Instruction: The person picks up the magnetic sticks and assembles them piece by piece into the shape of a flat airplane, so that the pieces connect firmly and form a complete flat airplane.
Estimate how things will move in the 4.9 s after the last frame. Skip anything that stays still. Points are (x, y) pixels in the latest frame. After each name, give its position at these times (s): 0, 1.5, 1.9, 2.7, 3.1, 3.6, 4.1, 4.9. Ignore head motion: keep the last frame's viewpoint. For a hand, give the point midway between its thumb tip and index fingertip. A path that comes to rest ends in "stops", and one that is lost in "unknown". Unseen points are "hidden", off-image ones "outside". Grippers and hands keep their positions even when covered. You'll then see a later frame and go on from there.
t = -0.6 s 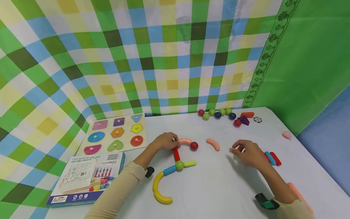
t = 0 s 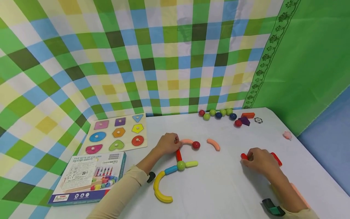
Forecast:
long yellow magnetic stick: hidden (284, 202) (251, 184) (207, 160) (205, 157) (203, 156) (201, 154) (198, 151)
left hand: (182, 144) (186, 146) (186, 146) (186, 147) (187, 147) (187, 145) (190, 165) (182, 165)
right hand: (248, 162) (281, 197) unknown

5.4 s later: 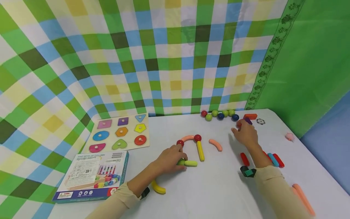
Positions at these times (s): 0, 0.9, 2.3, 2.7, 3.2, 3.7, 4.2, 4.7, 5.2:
multicolored magnetic stick and ball assembly: (181, 162) (181, 161) (181, 161) (181, 161) (181, 161) (181, 160) (179, 155) (176, 153) (178, 152)
long yellow magnetic stick: (200, 151) (200, 151) (200, 149) (199, 148) (197, 148) (199, 148) (195, 143) stops
red magnetic ball: (239, 124) (218, 138) (201, 162) (201, 162) (201, 162) (202, 162) (199, 154) stops
left hand: (189, 166) (190, 165) (190, 164) (189, 165) (189, 165) (188, 161) (174, 159) (170, 157) (165, 158)
right hand: (238, 127) (220, 141) (203, 152) (202, 149) (200, 151) (203, 150) (199, 145) (206, 148) (223, 147)

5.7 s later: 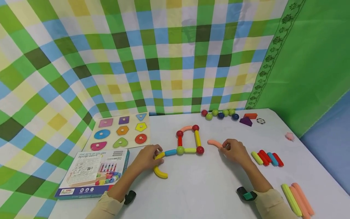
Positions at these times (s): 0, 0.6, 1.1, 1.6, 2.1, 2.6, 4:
short red magnetic stick: hidden hidden (244, 158) (242, 157) (197, 175) (180, 175) (179, 174)
left hand: (165, 158) (164, 161) (168, 176) (168, 177) (170, 177) (170, 178) (176, 179)
right hand: (224, 149) (233, 150) (252, 161) (244, 163) (202, 176) (184, 178) (221, 117)

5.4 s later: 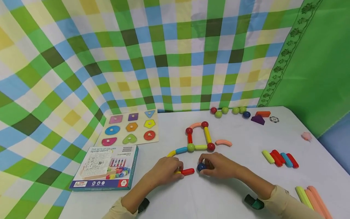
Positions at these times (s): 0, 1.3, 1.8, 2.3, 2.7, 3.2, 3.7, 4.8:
peach curved magnetic stick: (224, 142) (224, 142) (224, 142) (229, 143) (234, 145) stops
dark blue magnetic ball: (201, 167) (196, 169) (195, 170) (194, 172) stops
short lime magnetic stick: (269, 157) (269, 157) (269, 157) (269, 157) (268, 156) (268, 156) (261, 153) (198, 183)
right hand: (203, 168) (214, 153) (229, 143) (236, 146) (242, 150) (275, 162) (263, 161) (203, 190)

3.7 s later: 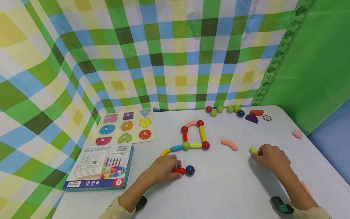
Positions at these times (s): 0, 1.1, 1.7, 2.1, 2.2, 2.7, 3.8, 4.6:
peach curved magnetic stick: (230, 144) (230, 144) (230, 144) (230, 144) (229, 143) (233, 140) (232, 153) (232, 153)
short lime magnetic stick: (254, 151) (193, 182) (189, 185) stops
short red magnetic stick: (268, 155) (268, 155) (268, 155) (268, 155) (268, 155) (268, 155) (266, 151) (206, 173)
right hand: (257, 158) (198, 188) (195, 185) (225, 152) (234, 146) (239, 145) (269, 156) (208, 175)

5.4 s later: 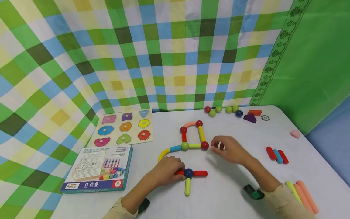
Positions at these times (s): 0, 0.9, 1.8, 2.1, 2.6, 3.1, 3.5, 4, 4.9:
dark blue magnetic ball: (239, 113) (239, 115) (215, 173) (215, 173) (213, 172) stops
green magnetic ball: (236, 109) (236, 109) (236, 109) (236, 109) (236, 109) (236, 109) (236, 110) (236, 112) (210, 174)
left hand: (188, 176) (187, 177) (195, 176) (195, 175) (195, 175) (195, 175) (195, 176) (194, 175) (195, 184)
right hand: (214, 149) (240, 114) (216, 174) (215, 175) (213, 173) (232, 130) (240, 110) (239, 111) (210, 173)

